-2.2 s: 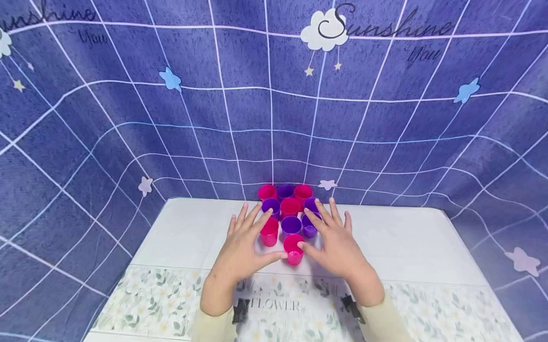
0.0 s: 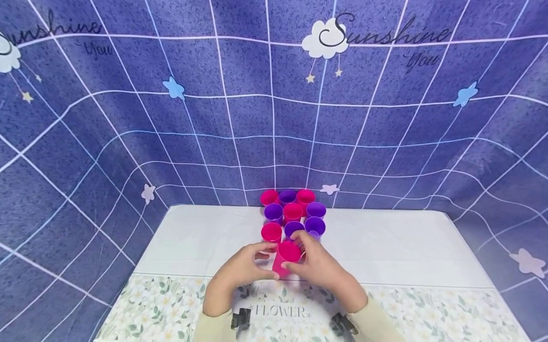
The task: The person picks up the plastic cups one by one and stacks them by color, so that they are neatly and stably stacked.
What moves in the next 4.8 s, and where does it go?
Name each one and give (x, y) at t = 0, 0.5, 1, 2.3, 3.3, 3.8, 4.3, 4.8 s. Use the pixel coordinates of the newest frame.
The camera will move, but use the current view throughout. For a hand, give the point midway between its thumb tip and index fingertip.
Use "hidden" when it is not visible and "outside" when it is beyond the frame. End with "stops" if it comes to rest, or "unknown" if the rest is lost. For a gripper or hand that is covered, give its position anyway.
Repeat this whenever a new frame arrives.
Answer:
pink plastic cup: (287, 257) (274, 259) (261, 257) (244, 251) (250, 250) (252, 250) (256, 250) (257, 249)
pink plastic cup: (271, 233) (271, 233) (271, 233) (271, 236) (262, 235) (259, 241) stops
left hand: (273, 261) (269, 263) (255, 262) (238, 255) (247, 251) (250, 250) (253, 250) (254, 250)
right hand: (281, 251) (270, 256) (273, 252) (270, 248) (264, 246) (260, 250) (259, 250) (264, 244)

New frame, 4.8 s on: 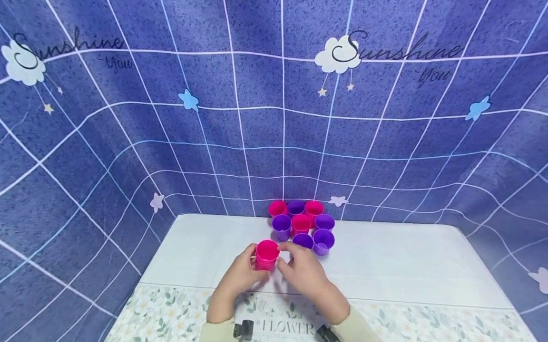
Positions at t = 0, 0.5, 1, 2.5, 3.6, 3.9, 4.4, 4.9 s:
pink plastic cup: (265, 259) (266, 259) (267, 260) (270, 244) (276, 249) stops
pink plastic cup: (267, 252) (267, 253) (268, 253) (271, 237) (279, 241) stops
pink plastic cup: (301, 224) (301, 224) (301, 224) hidden (301, 221) (304, 217) (298, 215) (288, 226)
left hand: (262, 260) (263, 260) (264, 261) (267, 246) (272, 252) stops
right hand: (272, 254) (283, 242) (291, 222) unknown

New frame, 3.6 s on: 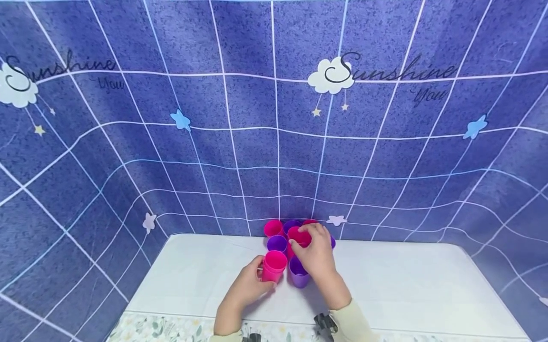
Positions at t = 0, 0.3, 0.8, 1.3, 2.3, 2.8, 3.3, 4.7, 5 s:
pink plastic cup: (298, 240) (300, 237) (294, 235) (284, 247) (274, 252) stops
right hand: (289, 237) (293, 232) (297, 229) (286, 237) (270, 252) (270, 249) (299, 231) (296, 244) (297, 243)

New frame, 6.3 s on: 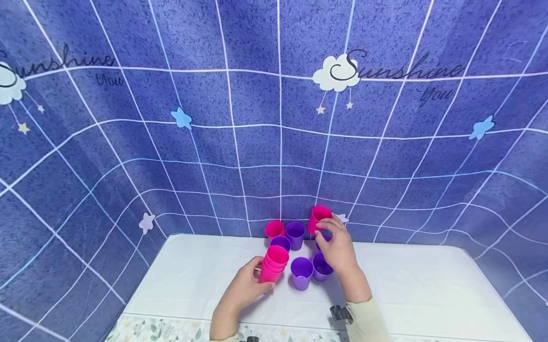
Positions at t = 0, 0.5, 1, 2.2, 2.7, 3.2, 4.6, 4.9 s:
pink plastic cup: (277, 257) (277, 257) (277, 256) (272, 263) (272, 262) (271, 263) (266, 265) (266, 265)
pink plastic cup: (319, 219) (313, 223) (305, 234) (279, 249) (277, 251) (275, 252) (267, 254) (267, 253)
right hand: (311, 229) (313, 226) (304, 224) (277, 258) (274, 263) (271, 264) (262, 259) (261, 254)

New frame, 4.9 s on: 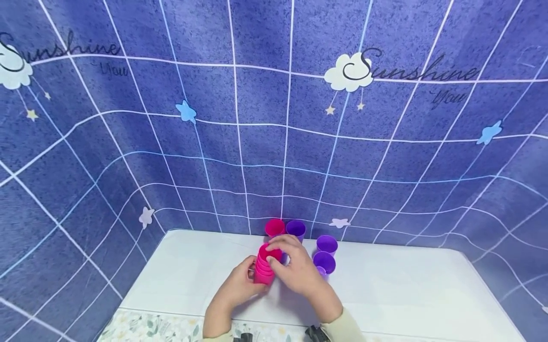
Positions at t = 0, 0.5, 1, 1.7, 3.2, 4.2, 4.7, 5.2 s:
pink plastic cup: (275, 227) (275, 227) (275, 227) (275, 227) (268, 224) (274, 222) (279, 222) (285, 234)
right hand: (262, 255) (258, 241) (256, 227) (261, 231) (260, 228) (265, 216) (274, 212) (284, 223)

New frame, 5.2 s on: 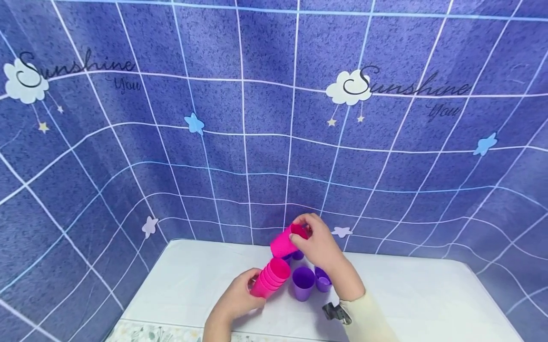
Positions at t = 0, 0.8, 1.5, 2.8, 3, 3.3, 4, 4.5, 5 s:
pink plastic cup: (262, 290) (261, 291) (268, 294) stops
pink plastic cup: (268, 284) (267, 285) (271, 290) (264, 295) stops
pink plastic cup: (272, 279) (272, 281) (274, 286) (264, 290) stops
pink plastic cup: (278, 271) (277, 275) (277, 282) (263, 285) stops
pink plastic cup: (289, 241) (290, 262) (285, 274) (259, 275) stops
left hand: (260, 289) (260, 290) (266, 295) (255, 283) (255, 274) (265, 257) (294, 261) (298, 273) (304, 274)
right hand: (287, 230) (289, 252) (273, 270) (306, 271) (303, 275) (298, 278) (298, 277) (301, 269) (303, 272)

